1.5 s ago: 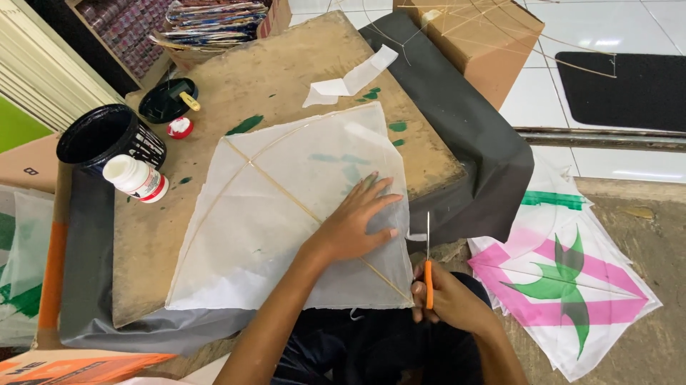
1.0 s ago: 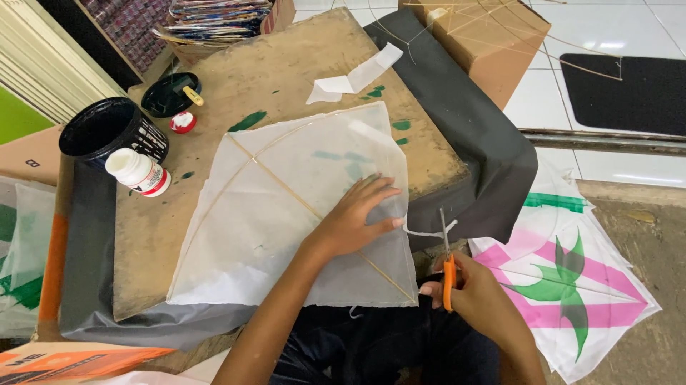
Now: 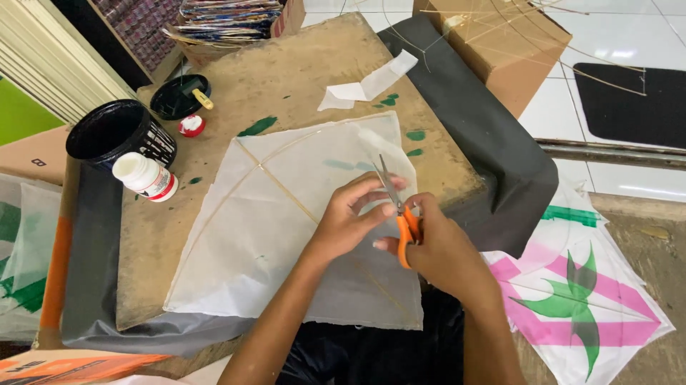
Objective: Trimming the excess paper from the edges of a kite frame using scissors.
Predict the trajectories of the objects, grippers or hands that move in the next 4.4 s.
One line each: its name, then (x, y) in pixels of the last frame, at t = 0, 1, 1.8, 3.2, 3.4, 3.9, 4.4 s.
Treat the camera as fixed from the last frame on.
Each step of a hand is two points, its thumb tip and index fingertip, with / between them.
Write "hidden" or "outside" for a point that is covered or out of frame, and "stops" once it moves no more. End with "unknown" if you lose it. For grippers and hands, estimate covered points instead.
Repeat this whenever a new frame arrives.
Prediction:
orange-handled scissors: (402, 216) (393, 204) (386, 193) (399, 217) (417, 229) (441, 258) (463, 266)
left hand: (399, 208)/(403, 182) (389, 190)/(393, 182) (375, 174)/(379, 166) (398, 198)/(408, 188) (419, 211)/(428, 193) (448, 237)/(450, 231) (444, 235)/(448, 226)
right hand: (383, 247)/(408, 219) (406, 232)/(382, 187) (399, 222)/(404, 190) (410, 249)/(396, 204) (404, 265)/(394, 222) (423, 291)/(409, 281) (458, 296)/(422, 285)

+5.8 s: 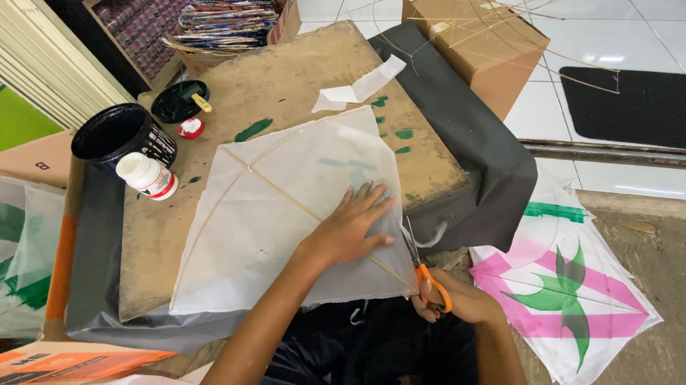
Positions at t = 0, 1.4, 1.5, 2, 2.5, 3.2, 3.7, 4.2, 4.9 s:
left hand: (393, 239)/(393, 198) (397, 275)/(400, 239) (399, 280)/(402, 248) (382, 236)/(384, 209) (383, 241)/(388, 209) stops
right hand: (423, 281)/(421, 308) (405, 280)/(411, 305) (408, 289)/(419, 313) (411, 290)/(420, 313) (401, 276)/(412, 298) (399, 274)/(415, 303) (397, 272)/(415, 318) (404, 266)/(391, 277) (404, 260)/(417, 283)

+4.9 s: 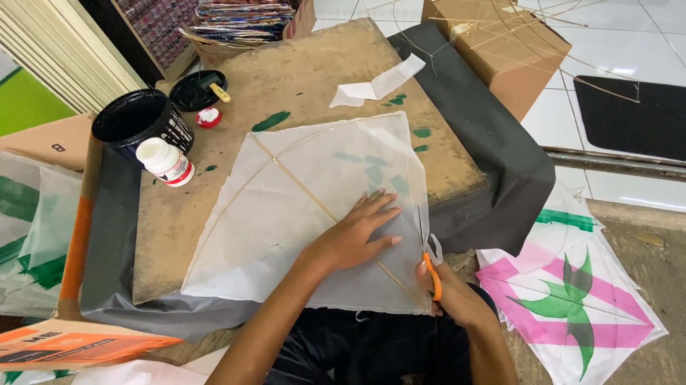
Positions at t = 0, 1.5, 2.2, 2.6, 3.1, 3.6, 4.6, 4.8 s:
orange-handled scissors: (428, 260) (424, 257) (421, 247) (421, 249) (420, 242) (420, 242) (419, 232) (422, 233)
left hand: (400, 239)/(401, 209) (397, 238)/(401, 210) (398, 238)/(403, 210) (397, 236)/(403, 210) (396, 236)/(404, 210) (396, 237)/(403, 210) (393, 233)/(399, 211) (388, 220)/(399, 201)
right hand: (416, 258)/(428, 282) (410, 262)/(429, 282) (402, 253)/(418, 281) (403, 257)/(422, 283) (404, 253)/(419, 274) (404, 251)/(422, 276) (398, 229)/(420, 264) (403, 232)/(421, 264)

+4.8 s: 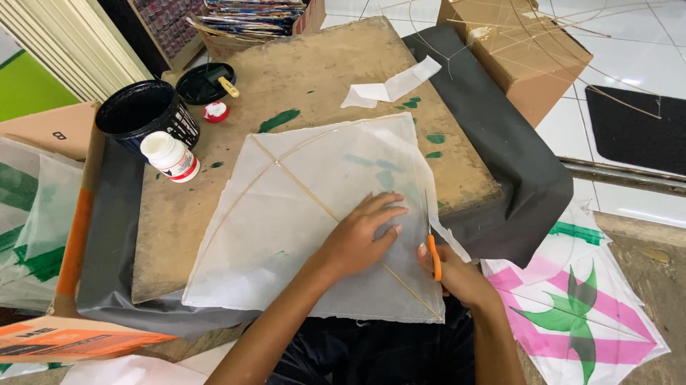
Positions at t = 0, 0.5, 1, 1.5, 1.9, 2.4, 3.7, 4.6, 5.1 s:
plain white paper kite with bamboo frame: (322, 220) (321, 220) (321, 220) (322, 223) (319, 235) (318, 235) (319, 238) stops
left hand: (399, 228)/(410, 209) (407, 241)/(413, 212) (407, 241)/(410, 214) (406, 246)/(410, 219) (399, 249)/(406, 228) (408, 209)/(401, 183) (413, 220)/(406, 193) stops
right hand: (413, 241)/(430, 274) (413, 233)/(422, 260) (414, 229)/(422, 259) (412, 233)/(416, 258) (408, 249)/(427, 278) (408, 246)/(416, 268) (406, 240)/(423, 270) stops

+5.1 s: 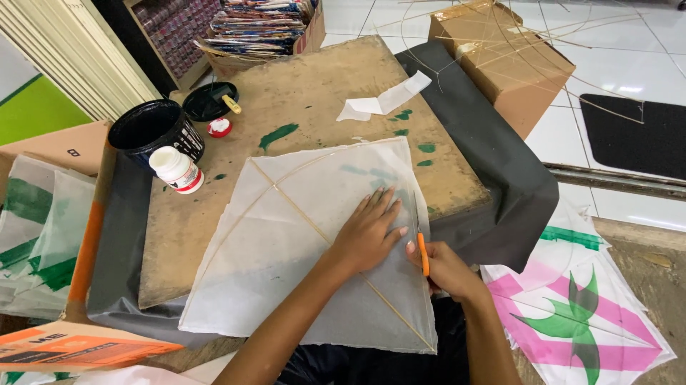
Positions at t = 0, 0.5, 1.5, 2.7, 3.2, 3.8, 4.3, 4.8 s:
plain white paper kite with bamboo frame: (317, 246) (316, 246) (317, 251) (315, 255) (315, 257) stops
left hand: (407, 227)/(401, 202) (407, 229)/(401, 204) (407, 237)/(403, 209) (395, 208)/(401, 197) (406, 219)/(401, 196) (405, 219)/(401, 196) (405, 223)/(400, 198) (405, 228)/(401, 204)

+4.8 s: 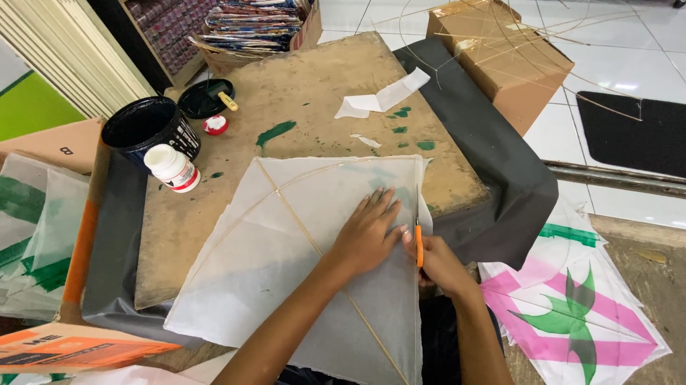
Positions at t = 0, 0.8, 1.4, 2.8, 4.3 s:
plain white paper kite with bamboo frame: (313, 262) (313, 265) (312, 268) (311, 272) (306, 280)
left hand: (404, 227)/(400, 202) (403, 231)/(399, 205) (402, 235)/(400, 209) (400, 239)/(400, 214) (394, 216)/(396, 198)
right hand: (400, 232)/(408, 265) (401, 232)/(411, 264) (400, 231)/(410, 263) (400, 228)/(414, 258) (411, 234)/(424, 265)

